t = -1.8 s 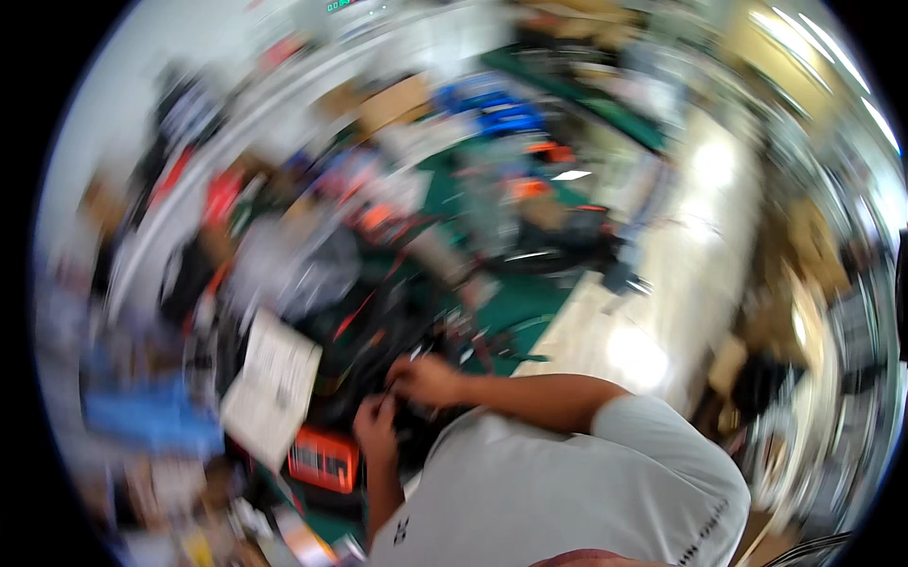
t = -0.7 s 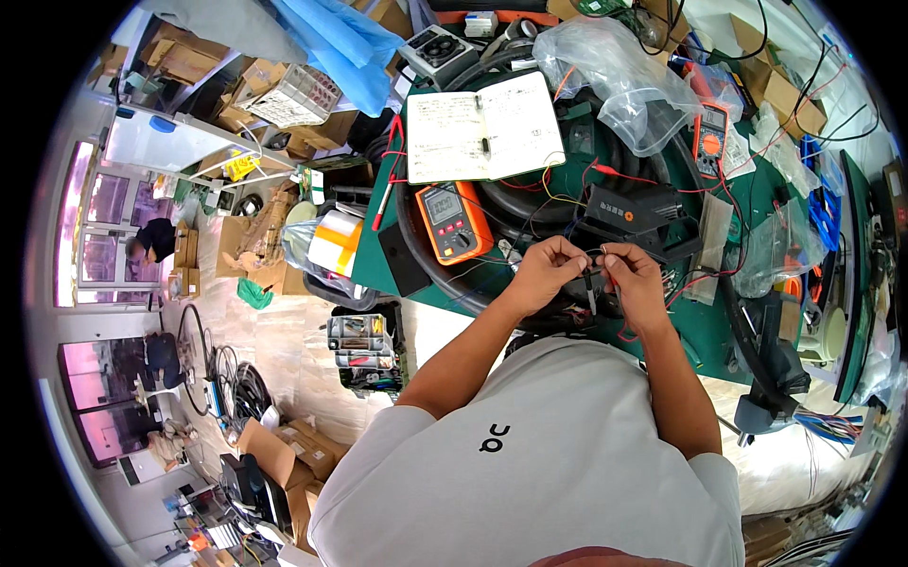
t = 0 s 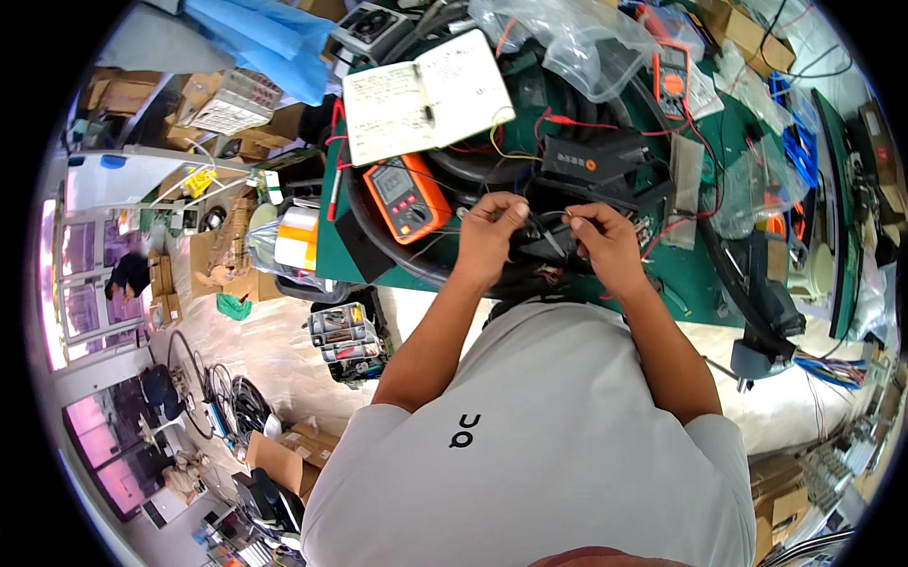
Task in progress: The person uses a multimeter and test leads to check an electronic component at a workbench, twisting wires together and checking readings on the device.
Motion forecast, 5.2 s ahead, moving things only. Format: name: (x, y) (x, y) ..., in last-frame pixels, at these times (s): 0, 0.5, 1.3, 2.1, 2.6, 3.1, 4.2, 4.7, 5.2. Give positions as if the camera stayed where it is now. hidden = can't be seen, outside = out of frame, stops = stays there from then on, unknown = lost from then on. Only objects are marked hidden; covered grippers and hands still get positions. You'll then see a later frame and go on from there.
thin green wire: (528, 214) (522, 216) (530, 217) (529, 216) (530, 215) (530, 215) (531, 217) (538, 203) (525, 189)

